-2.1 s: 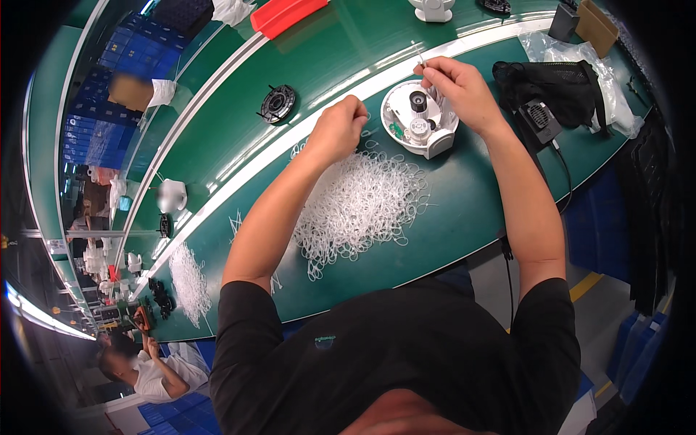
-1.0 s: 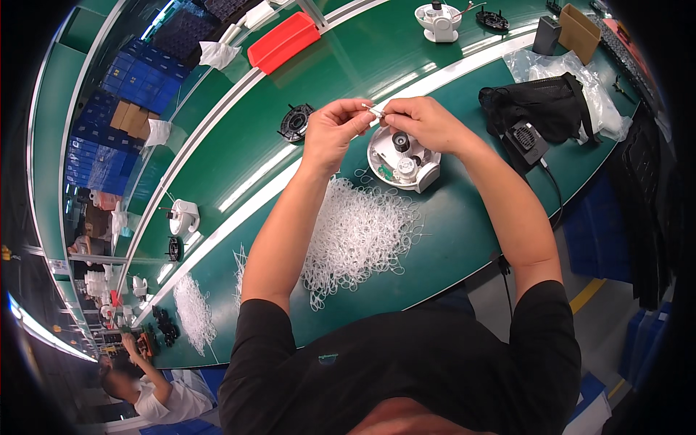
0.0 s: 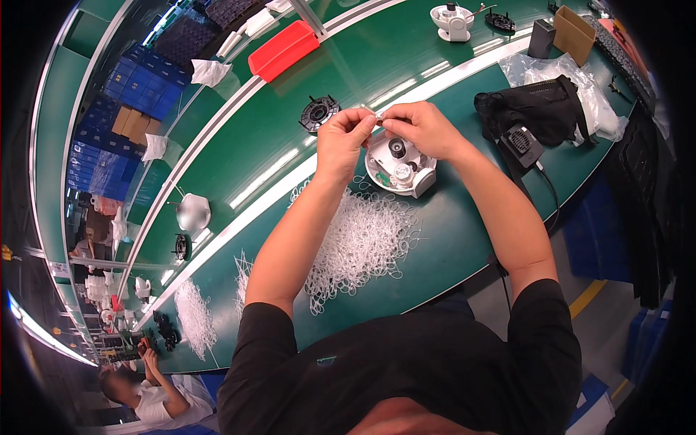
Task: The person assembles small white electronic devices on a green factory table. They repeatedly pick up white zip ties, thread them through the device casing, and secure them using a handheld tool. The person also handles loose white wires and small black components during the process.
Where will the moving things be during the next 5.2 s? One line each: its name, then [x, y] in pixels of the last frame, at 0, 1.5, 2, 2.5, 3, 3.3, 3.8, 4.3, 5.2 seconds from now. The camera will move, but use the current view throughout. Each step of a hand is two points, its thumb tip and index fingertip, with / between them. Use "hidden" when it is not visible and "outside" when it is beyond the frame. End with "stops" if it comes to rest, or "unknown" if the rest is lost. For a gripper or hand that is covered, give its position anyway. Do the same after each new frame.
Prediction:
white round device casing: [400, 162] [400, 164] [388, 149] [304, 103] [318, 92] stops
white round device casing: [193, 212] [193, 212] [193, 212] [193, 212] [193, 212] [193, 212] [193, 212] [193, 212] [307, 122]
white zip tie loop: hidden hidden hidden hidden [363, 184] [361, 152] [378, 136] [376, 148] hidden
left hand: [372, 117]/[372, 116] [376, 136]/[369, 134] [358, 139]/[366, 143] [290, 111]/[297, 115] [359, 182]/[356, 173] [359, 162]/[363, 146] [378, 142]/[377, 143] [361, 151]/[365, 151] [288, 130]/[293, 131]
right hand: [388, 124]/[383, 125] [407, 145]/[406, 138] [419, 94]/[408, 106] [405, 106]/[404, 113] [397, 125]/[401, 123] [393, 127]/[397, 122] [387, 138]/[384, 132] [384, 145]/[381, 138] [391, 122]/[386, 106]

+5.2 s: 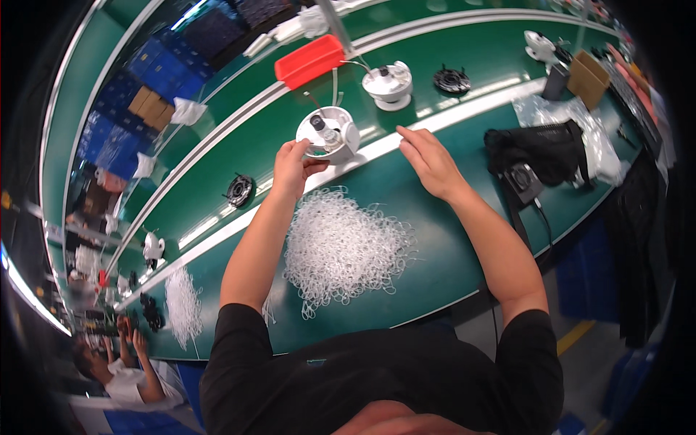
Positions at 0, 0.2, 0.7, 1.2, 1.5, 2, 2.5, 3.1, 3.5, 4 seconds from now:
white round device casing: [327, 134] [394, 157] [425, 181] [422, 180] [422, 180] [422, 180] [419, 179] [421, 182] [415, 156] [363, 97]
white zip tie loop: hidden hidden hidden [393, 126] [408, 141] [410, 143] [408, 147] [407, 150] hidden hidden
left hand: [306, 139]/[310, 142] [366, 150]/[367, 151] [396, 164]/[392, 161] [391, 133]/[391, 124] [405, 146]/[406, 138] [410, 151]/[406, 151] [404, 160]/[401, 156] [397, 154]/[390, 151] [388, 145]/[391, 153] [348, 102]/[352, 110]
right hand: [405, 145]/[402, 131] [417, 135]/[414, 127] [420, 136]/[414, 137] [418, 145]/[411, 141] [418, 145]/[412, 141] [417, 143]/[411, 139] [420, 147]/[417, 147] [424, 161]/[424, 152] [445, 118]/[443, 125] [431, 132]/[432, 132]

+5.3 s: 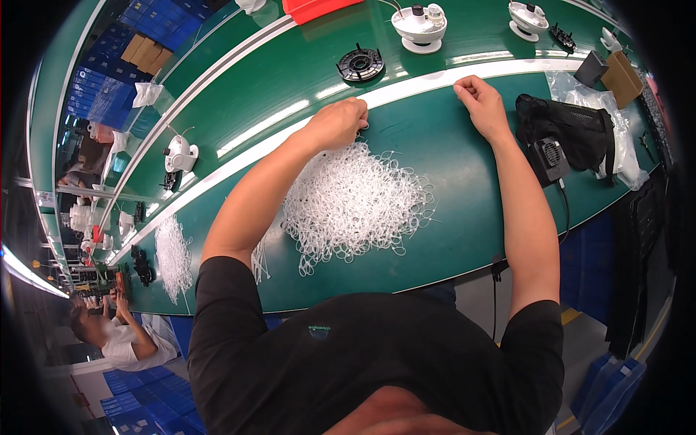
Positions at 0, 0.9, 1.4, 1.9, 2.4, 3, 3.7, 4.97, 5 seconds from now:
white round device casing: [181, 154] [181, 154] [197, 139] [260, 87] [440, 115] [445, 129] [445, 129] [438, 134] [438, 134]
white zip tie loop: [360, 135] hidden hidden hidden hidden [410, 77] [429, 88] [424, 100] [424, 101]
left hand: [362, 121]/[357, 119] [222, 125]/[226, 126] [184, 146]/[192, 151] [246, 106]/[253, 104] [406, 112]/[406, 116] [407, 84]/[405, 77] [427, 91]/[426, 84] [414, 106]/[409, 103] [413, 105]/[408, 102]
right hand: [457, 87]/[457, 88] [460, 91]/[461, 90] [458, 93]/[459, 92] [418, 99]/[416, 87] [453, 79]/[451, 76] [444, 89]/[436, 88] [439, 93]/[435, 95] [437, 112]/[437, 104] [438, 112]/[438, 105]

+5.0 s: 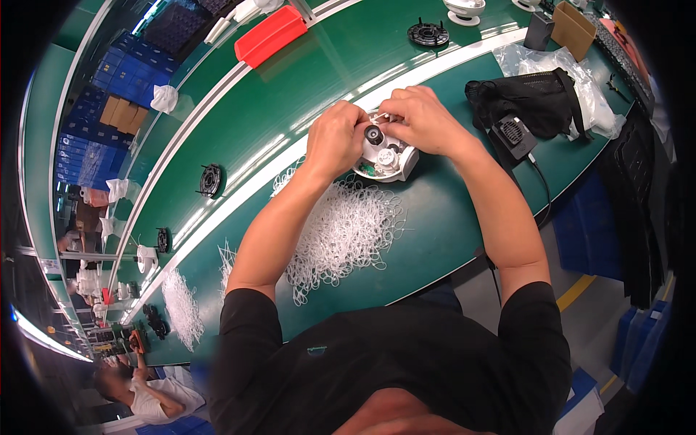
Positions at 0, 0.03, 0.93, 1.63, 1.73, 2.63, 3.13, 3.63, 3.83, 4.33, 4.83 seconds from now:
white round device casing: [384, 149] [384, 149] [331, 96] [266, 89] stops
white round device casing: [147, 259] [147, 259] [147, 259] [147, 259] [147, 259] [147, 259] [147, 259] [147, 259] [147, 259] [157, 200] [350, 134]
white zip tie loop: hidden hidden hidden [309, 164] [318, 155] [233, 168] hidden hidden hidden hidden hidden
left hand: [365, 126]/[360, 124] [365, 125]/[359, 123] [306, 93]/[315, 98] [307, 160]/[300, 157] [312, 159]/[307, 156] [234, 173]/[234, 168] [168, 229]/[169, 226] [163, 249]/[165, 250] [162, 243]/[168, 245] [163, 211]/[168, 211] [334, 143]/[339, 147]
right hand: [388, 126]/[387, 118] [389, 125]/[387, 118] [395, 92]/[395, 95] [392, 106]/[393, 104] [398, 105]/[399, 103] [406, 99]/[405, 97] [407, 104]/[407, 102] [403, 109]/[404, 105] [403, 110]/[404, 107] [373, 106]/[369, 96] [373, 97]/[372, 91]

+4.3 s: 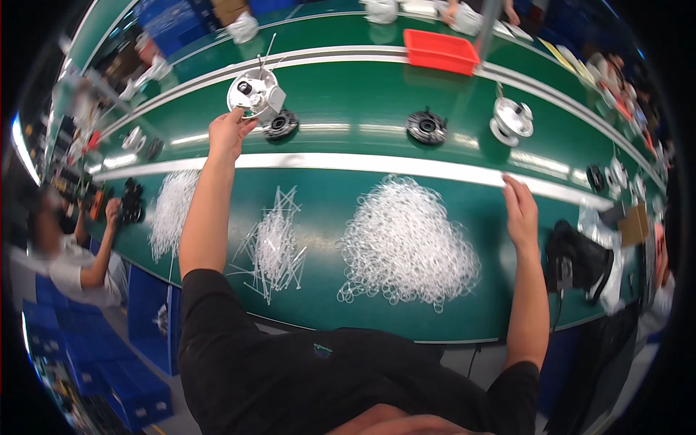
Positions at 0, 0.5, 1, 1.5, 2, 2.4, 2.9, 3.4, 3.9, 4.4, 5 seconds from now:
white round device casing: [256, 95] [501, 202] [507, 225] [499, 221] [499, 221] [499, 221] [504, 221] [504, 224] [502, 222] [475, 122] [491, 129]
white zip tie loop: hidden hidden hidden [513, 165] [513, 181] [511, 184] [505, 195] [504, 194] hidden hidden hidden
left hand: [241, 109]/[243, 113] [468, 191]/[464, 196] [483, 195]/[477, 195] [511, 168]/[509, 159] [512, 182]/[510, 177] [507, 189]/[502, 186] [493, 196]/[500, 194] [494, 199]/[492, 194] [486, 199]/[476, 197] [454, 116]/[452, 124] [351, 122]/[346, 128]
right hand: [507, 188]/[505, 176] [520, 186]/[518, 180] [525, 189]/[517, 187] [516, 188]/[507, 187] [517, 190]/[510, 187] [517, 190]/[511, 186] [527, 187]/[517, 189] [508, 213]/[511, 205] [536, 186]/[525, 185] [517, 190]/[512, 192] [518, 194]/[517, 193]

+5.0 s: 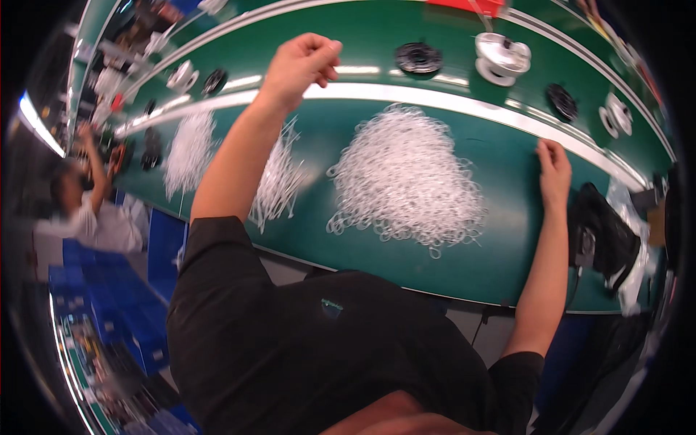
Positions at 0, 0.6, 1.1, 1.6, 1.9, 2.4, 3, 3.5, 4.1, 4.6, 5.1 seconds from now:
white zip tie: hidden [297, 123] [298, 125] [298, 127] [298, 128] [289, 122] [363, 149] [369, 153] [370, 156] [376, 163] [294, 124]
left hand: [341, 46]/[338, 54] [289, 125]/[285, 123] [313, 140]/[310, 138] [319, 136]/[320, 135] [296, 116]/[298, 118] [264, 108]/[271, 105] [352, 145]/[352, 139] [364, 154]/[367, 149] [364, 158]/[367, 152] [372, 168]/[376, 162] [297, 137]/[293, 134]
right hand: [542, 145]/[541, 143] [543, 143]/[546, 143] [547, 147]/[552, 150] [553, 146]/[559, 153] [552, 148]/[557, 155] [403, 130]/[404, 110] [374, 160]/[374, 151] [374, 161]/[377, 155] [378, 165]/[379, 161] [379, 164]/[385, 160] [396, 155]/[398, 148]

